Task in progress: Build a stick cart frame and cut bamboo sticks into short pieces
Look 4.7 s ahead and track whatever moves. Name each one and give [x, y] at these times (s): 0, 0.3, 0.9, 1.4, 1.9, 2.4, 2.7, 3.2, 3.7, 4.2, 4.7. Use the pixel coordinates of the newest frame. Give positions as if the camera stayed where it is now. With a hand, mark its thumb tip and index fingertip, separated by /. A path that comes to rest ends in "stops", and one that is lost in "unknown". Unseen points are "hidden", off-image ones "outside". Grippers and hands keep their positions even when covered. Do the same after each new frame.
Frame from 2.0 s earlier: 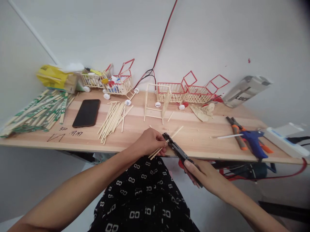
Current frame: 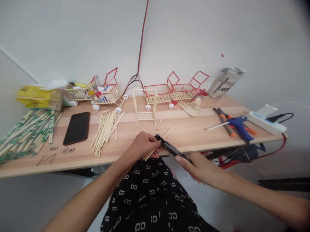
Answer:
black cutting pliers: [172, 150] [171, 149] [171, 148] [189, 127] [192, 112] [195, 111] [196, 111] [198, 110] [199, 110] [195, 110] [194, 110]
short bamboo guide stick: [151, 154] [150, 154] [150, 154] hidden hidden hidden hidden hidden [163, 121] [173, 124] hidden
bamboo stick: [157, 145] [156, 145] [149, 152] hidden hidden hidden hidden hidden [167, 120] [178, 123] [159, 137]
short cut bamboo piece: hidden hidden [159, 125] [159, 125] hidden hidden hidden [165, 125] [170, 126] [182, 132] [182, 132]
left hand: [160, 147]/[160, 150] [159, 146]/[159, 149] [160, 143]/[159, 148] [157, 123]/[154, 127] [160, 122]/[159, 122] [158, 123]/[159, 124] [160, 123]/[160, 123] [159, 125]/[160, 127] [170, 126]/[169, 128] [179, 128]/[179, 130] [159, 136]/[162, 137]
right hand: [175, 157]/[182, 169] [174, 155]/[189, 173] [175, 155]/[188, 171] [192, 129]/[191, 147] [195, 115]/[186, 127] [199, 113]/[187, 125] [200, 113]/[187, 125] [201, 113]/[188, 124] [191, 118]/[187, 128] [184, 122]/[185, 128] [184, 122]/[185, 130]

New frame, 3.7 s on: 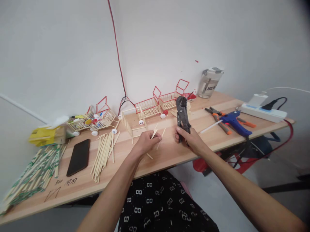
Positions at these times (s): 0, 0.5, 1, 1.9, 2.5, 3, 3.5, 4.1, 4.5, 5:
black cutting pliers: [183, 118] [180, 118] [180, 118] [181, 118] [165, 115] [174, 113] [172, 113] [164, 119] [166, 119] [163, 127]
short bamboo guide stick: [154, 135] [163, 136] hidden hidden [158, 135] [153, 135] [154, 136] [158, 144] [159, 144] [156, 138]
bamboo stick: [155, 134] [164, 136] [151, 152] [149, 158] stops
short cut bamboo piece: [161, 138] [173, 142] [174, 142] [173, 140] [159, 141] [155, 136] [156, 136] [160, 144] [160, 144] [157, 137]
left hand: [161, 138]/[161, 141] [169, 139]/[170, 141] [152, 150]/[156, 151] [149, 148]/[149, 151] [162, 135]/[159, 136] [160, 137]/[159, 137] [158, 139]/[159, 139] [163, 146]/[164, 144] [161, 144]/[164, 144] [159, 139]/[161, 142]
right hand: [177, 127]/[177, 137] [172, 132]/[176, 138] [173, 131]/[177, 139] [174, 130]/[176, 137] [160, 129]/[160, 131] [166, 123]/[166, 130] [164, 125]/[166, 132] [158, 134]/[160, 138] [158, 134]/[160, 135] [157, 135]/[157, 136]

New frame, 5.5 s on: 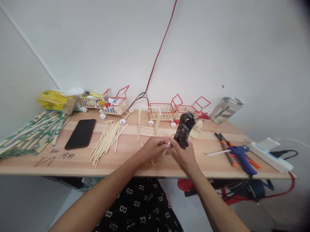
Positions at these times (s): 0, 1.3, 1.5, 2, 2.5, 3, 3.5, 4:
black cutting pliers: [184, 130] [176, 162] [177, 164] [179, 168] [185, 169] [193, 151] [183, 139] [184, 140]
short bamboo guide stick: [166, 150] [155, 168] [156, 170] [159, 174] [166, 173] [152, 145] hidden hidden
short cut bamboo piece: [167, 148] [154, 165] [155, 168] [159, 171] [165, 170] [148, 156] stops
left hand: [171, 147]/[170, 153] [163, 166]/[164, 169] [165, 168]/[165, 172] [169, 172]/[167, 178] [178, 171]/[175, 175] [151, 149]/[152, 152] [148, 146]/[150, 147] [119, 140]/[116, 140]
right hand: [170, 139]/[172, 144] [185, 174]/[188, 184] [186, 177]/[189, 185] [186, 179]/[190, 190] [192, 178]/[199, 195] [201, 155]/[191, 172] [191, 141]/[176, 153] [193, 145]/[175, 152]

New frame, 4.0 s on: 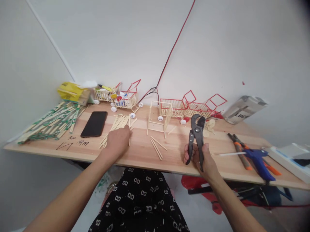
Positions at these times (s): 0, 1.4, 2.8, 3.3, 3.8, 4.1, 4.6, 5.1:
black cutting pliers: [196, 137] [199, 138] [188, 126] [183, 140] [186, 142] [194, 130] [201, 134] [196, 162]
short bamboo guide stick: hidden [121, 133] [176, 145] [177, 148] [178, 150] [179, 152] [171, 151] [170, 158]
long bamboo stick: [130, 129] [121, 126] [178, 143] [179, 145] [181, 146] [181, 147] [176, 144] [181, 144]
left hand: [129, 132]/[126, 133] [127, 128]/[125, 129] [180, 143]/[180, 148] [180, 145]/[180, 147] [181, 146]/[180, 148] [185, 148]/[184, 153] [178, 152]/[175, 160] [178, 157]/[175, 165]
right hand: [206, 143]/[185, 149] [208, 145]/[188, 152] [180, 136]/[181, 139] [184, 145]/[183, 144] [187, 146]/[185, 147] [184, 141]/[185, 145] [197, 149]/[192, 148] [210, 172]/[200, 180]

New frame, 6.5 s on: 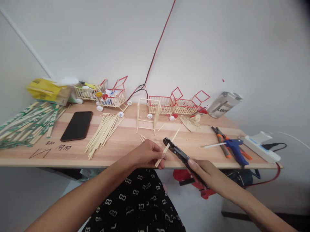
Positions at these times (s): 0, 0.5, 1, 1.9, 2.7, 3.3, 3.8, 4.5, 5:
black cutting pliers: [180, 155] [180, 158] [179, 155] [178, 149] [190, 144] [185, 127] stops
short bamboo guide stick: [161, 157] [161, 157] [161, 156] [161, 151] [143, 131] hidden hidden hidden hidden
long bamboo stick: [168, 146] [167, 148] [167, 147] [163, 147] [155, 144] [150, 143] stops
left hand: [171, 158]/[165, 162] [168, 158]/[165, 162] [169, 158]/[166, 160] [166, 152]/[165, 155] [145, 135]/[143, 139] [147, 139]/[148, 139] [151, 126]/[152, 129] [149, 127]/[149, 131] [152, 127]/[151, 128]
right hand: [187, 161]/[194, 178] [184, 162]/[191, 181] [184, 160]/[192, 177] [181, 155]/[190, 167] [193, 144]/[190, 158] [189, 126]/[179, 136] stops

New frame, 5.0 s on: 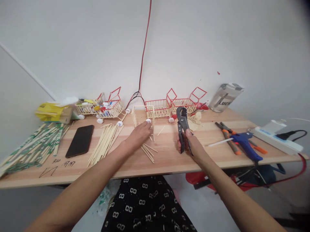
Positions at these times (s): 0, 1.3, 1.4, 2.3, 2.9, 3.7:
black cutting pliers: [183, 128] [185, 126] [185, 126] [191, 123] [197, 123] [188, 126]
short bamboo guide stick: hidden [154, 128] [152, 128] [175, 139] [170, 137] [166, 134]
short cut bamboo piece: hidden [170, 133] [169, 133] [178, 137] [173, 137] [168, 137]
left hand: [151, 133]/[150, 134] [164, 131]/[162, 126] [157, 128]/[160, 125] [178, 142]/[179, 150] [176, 140]/[172, 146] [173, 135]/[171, 139]

